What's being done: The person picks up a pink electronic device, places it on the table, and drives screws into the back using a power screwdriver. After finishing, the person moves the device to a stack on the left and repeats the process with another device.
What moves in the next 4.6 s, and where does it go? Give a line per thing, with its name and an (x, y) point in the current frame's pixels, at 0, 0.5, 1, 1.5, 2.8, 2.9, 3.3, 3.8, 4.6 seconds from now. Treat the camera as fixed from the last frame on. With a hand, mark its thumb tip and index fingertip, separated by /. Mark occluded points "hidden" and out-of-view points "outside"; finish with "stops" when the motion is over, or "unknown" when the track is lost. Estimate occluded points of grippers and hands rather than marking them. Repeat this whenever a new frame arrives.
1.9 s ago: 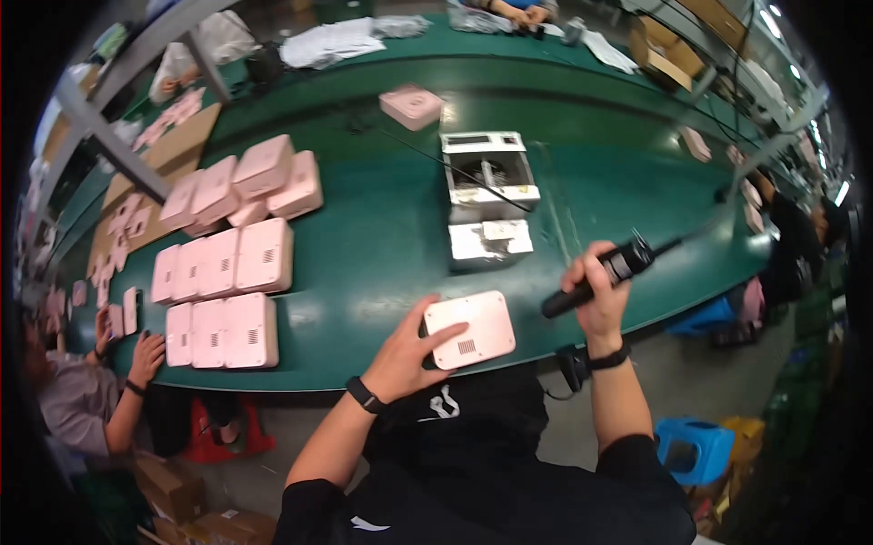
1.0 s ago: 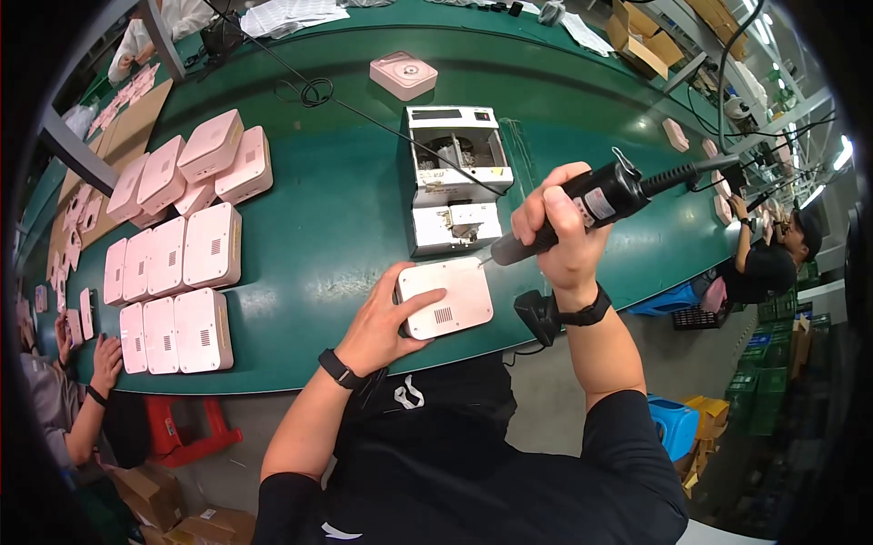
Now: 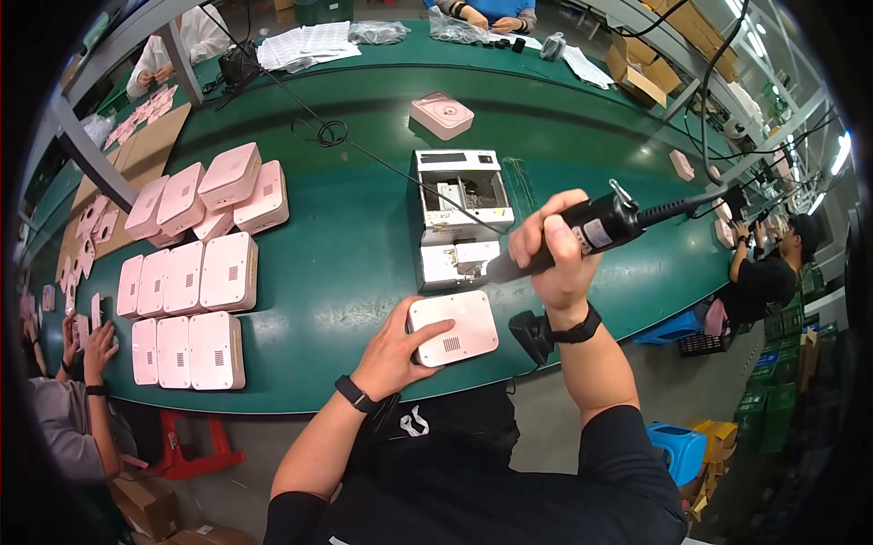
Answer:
black power screwdriver: (570, 234) (543, 232) (527, 241) (542, 212) (553, 225) (550, 214) (558, 263) (539, 297) (544, 247)
pink electronic device: (453, 328) (456, 324) (457, 325) (465, 323) (438, 328) (427, 328) (422, 324) (421, 327) (436, 326)
left hand: (436, 364)/(451, 323) (441, 360)/(456, 318) (440, 362)/(457, 319) (447, 359)/(464, 318) (426, 367)/(438, 326) (415, 366)/(425, 325) (409, 360)/(418, 320) (409, 361)/(418, 321) (423, 361)/(434, 319)
right hand: (542, 220)/(542, 212) (515, 216)/(515, 215) (494, 231)/(497, 230) (522, 196)/(520, 196) (525, 202)/(522, 199) (529, 189)/(526, 191) (533, 248)/(530, 238) (509, 292)/(513, 281) (523, 226)/(518, 218)

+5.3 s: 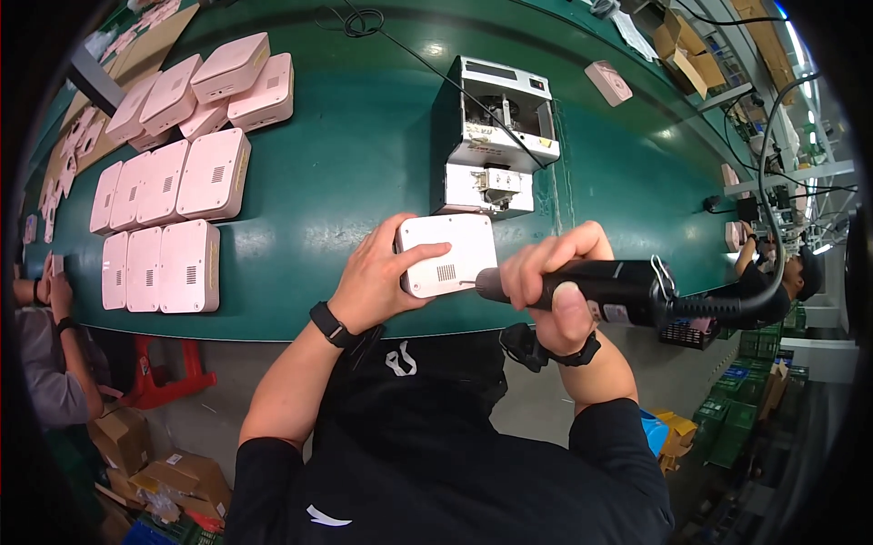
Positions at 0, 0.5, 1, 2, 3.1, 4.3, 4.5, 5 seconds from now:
black power screwdriver: (580, 290) (580, 291) (570, 287) (613, 255) (585, 270) (614, 241) (638, 221) (622, 253)
pink electronic device: (446, 255) (446, 255) (455, 252) (471, 248) (458, 257) (441, 23) stops
pink electronic device: hidden hidden (188, 156) (188, 156) (188, 156) (199, 147) (193, 156) (409, 287)
right hand: (564, 293)/(557, 251) (563, 301)/(559, 255) (544, 292)/(545, 256) (620, 238)/(596, 211) (591, 267)/(569, 235) (603, 219)/(598, 214) (624, 206)/(624, 222) (630, 223)/(633, 225)

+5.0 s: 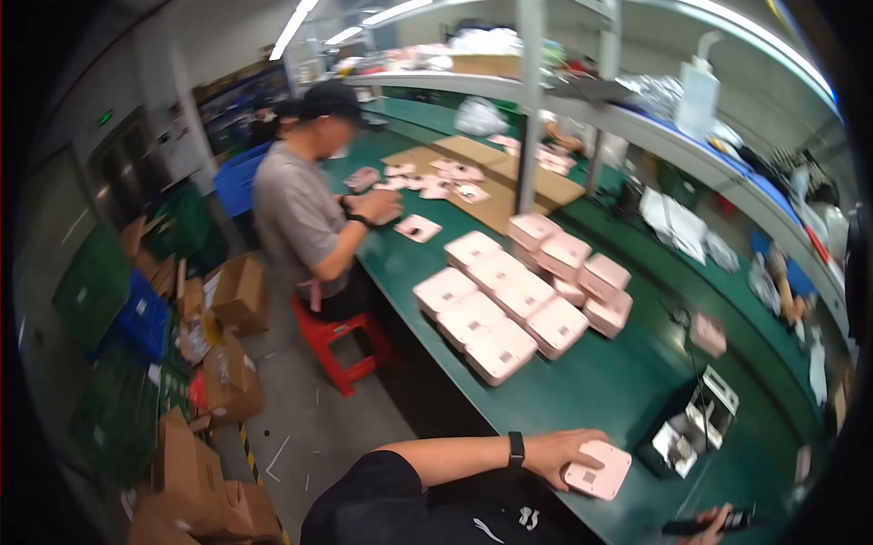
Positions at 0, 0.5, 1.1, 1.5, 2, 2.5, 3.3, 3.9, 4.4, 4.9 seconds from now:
black power screwdriver: (712, 523) (753, 466) (738, 453) (719, 448) (714, 428) (737, 450) (737, 444) (724, 454) (746, 444) (727, 447)
pink electronic device: (597, 469) (623, 468) (625, 470) (623, 461) (616, 472) (632, 472) (637, 478) (636, 478) (643, 485) (645, 484)
left hand: (567, 484)/(605, 460) (584, 485)/(626, 461) (587, 485)/(630, 463) (586, 478)/(630, 457) (575, 480)/(622, 457) (592, 483)/(635, 461) (602, 491)/(644, 471) (602, 491)/(643, 472) (609, 498)/(649, 478) (611, 499)/(653, 478)
right hand: (730, 502)/(730, 507) (756, 439)/(755, 440) (729, 433)/(730, 435) (709, 433)/(713, 434) (698, 418)/(709, 407) (732, 439)/(739, 436) (732, 423)/(731, 427) (719, 435)/(720, 437) (745, 422)/(745, 423) (718, 428)/(722, 426)

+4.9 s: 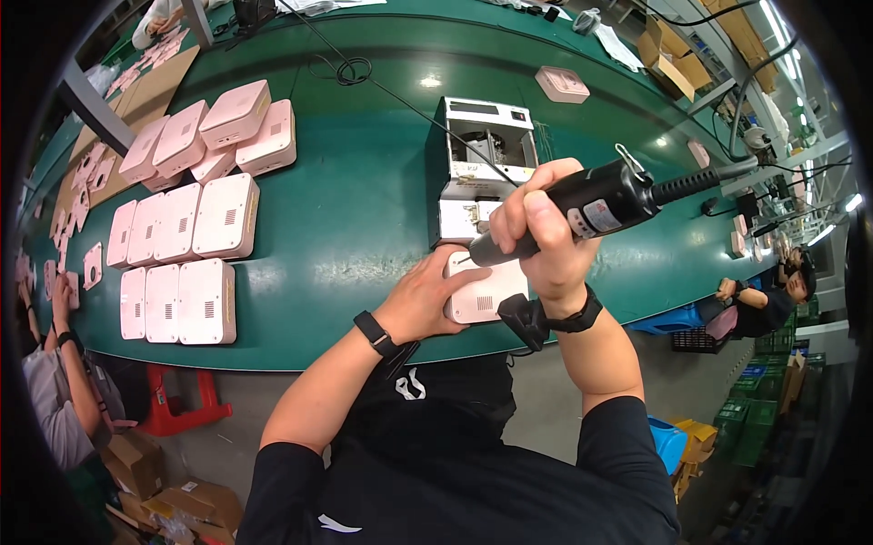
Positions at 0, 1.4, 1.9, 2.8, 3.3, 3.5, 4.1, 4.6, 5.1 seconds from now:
black power screwdriver: (569, 215) (599, 219) (614, 255) (576, 227) (611, 207) (583, 175) (553, 202) (575, 210) (579, 195)
pink electronic device: (486, 286) (384, 291) (442, 305) (451, 307) (462, 299) (471, 294) (472, 292) (472, 293) (493, 292)
left hand: (465, 323)/(490, 272) (383, 377)/(360, 304) (425, 342)/(433, 280) (433, 344)/(444, 286) (443, 338)/(456, 280) (452, 332)/(466, 274) (454, 331)/(468, 273) (454, 333)/(468, 275) (474, 328)/(491, 271)
right hand: (531, 196)/(535, 185) (577, 191)/(573, 188) (598, 232)/(595, 215) (541, 220)/(545, 212) (573, 182)/(577, 175) (556, 159)/(560, 155) (510, 192)/(517, 188) (539, 188)/(545, 182) (545, 173)/(546, 170)

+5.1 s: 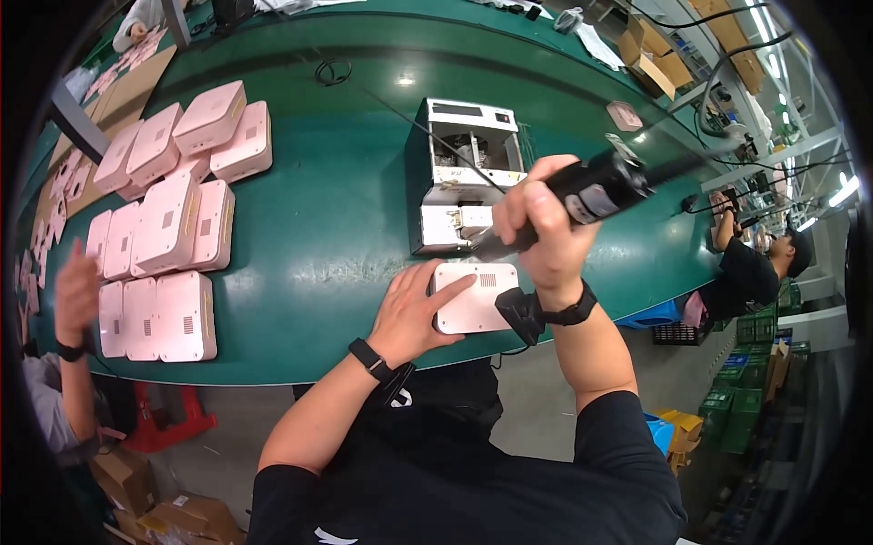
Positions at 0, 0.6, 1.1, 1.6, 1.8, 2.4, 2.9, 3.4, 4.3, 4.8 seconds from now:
black power screwdriver: (566, 202) (554, 208) (525, 215) (514, 230) (522, 228) (518, 227) (508, 215) (614, 260) (602, 281) (600, 289)
pink electronic device: (476, 297) (464, 292) (459, 292) (457, 292) (458, 293) (459, 296) (453, 292) (398, 384) (444, 40) (444, 40)
left hand: (457, 334)/(473, 277) (458, 331)/(472, 277) (459, 332)/(474, 278) (461, 332)/(474, 281) (461, 331)/(473, 281) (462, 334)/(475, 284) (458, 329)/(472, 276) (398, 380)/(389, 317) (353, 201)/(337, 172) (199, 253)/(159, 220)
right hand: (531, 180)/(532, 176) (519, 192)/(518, 180) (484, 208)/(490, 191) (469, 229)/(480, 206) (486, 223)/(493, 202) (479, 225)/(487, 208) (462, 215)/(473, 197) (609, 242)/(610, 225) (610, 260)/(613, 257) (604, 270)/(607, 266)

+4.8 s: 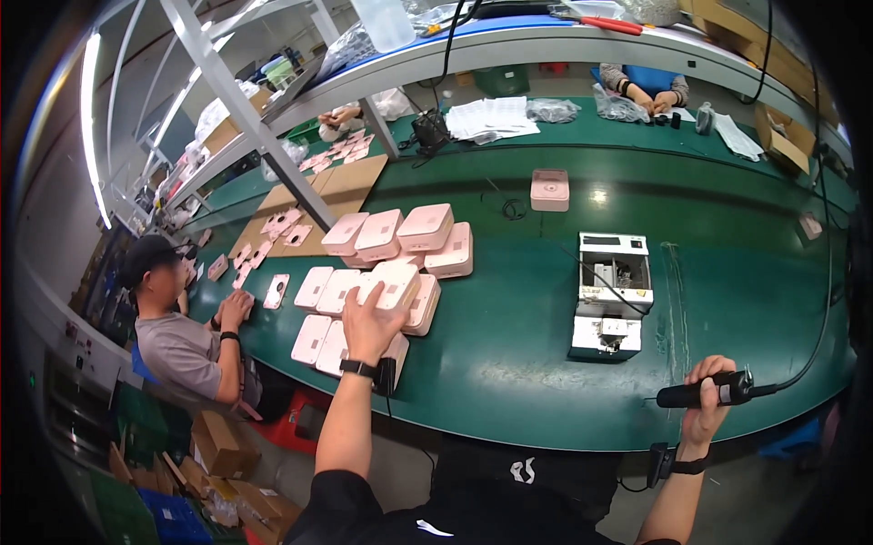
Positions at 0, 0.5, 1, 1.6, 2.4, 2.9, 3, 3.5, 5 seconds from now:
black power screwdriver: (707, 391) (702, 355) (663, 294) (664, 337) (679, 307) (657, 318) (650, 323) (641, 317) (650, 324)
pink electronic device: (390, 287) (562, 397) (573, 395) (572, 395) (581, 391) (583, 388) (583, 390) (582, 387) (586, 394)
left hand: (405, 317)/(379, 285) (536, 427)/(560, 390) (552, 427)/(572, 379) (552, 425)/(572, 377) (561, 421)/(580, 373) (564, 418)/(583, 370) (564, 418)/(583, 370) (563, 420)/(582, 372) (566, 422)/(588, 377)
right hand: (711, 373)/(716, 370) (701, 331)/(704, 329) (647, 271)/(649, 274) (648, 317)/(652, 316) (663, 283)/(666, 279) (638, 300)/(641, 297) (629, 304)/(633, 302) (628, 303)/(632, 302) (622, 308)/(629, 306)

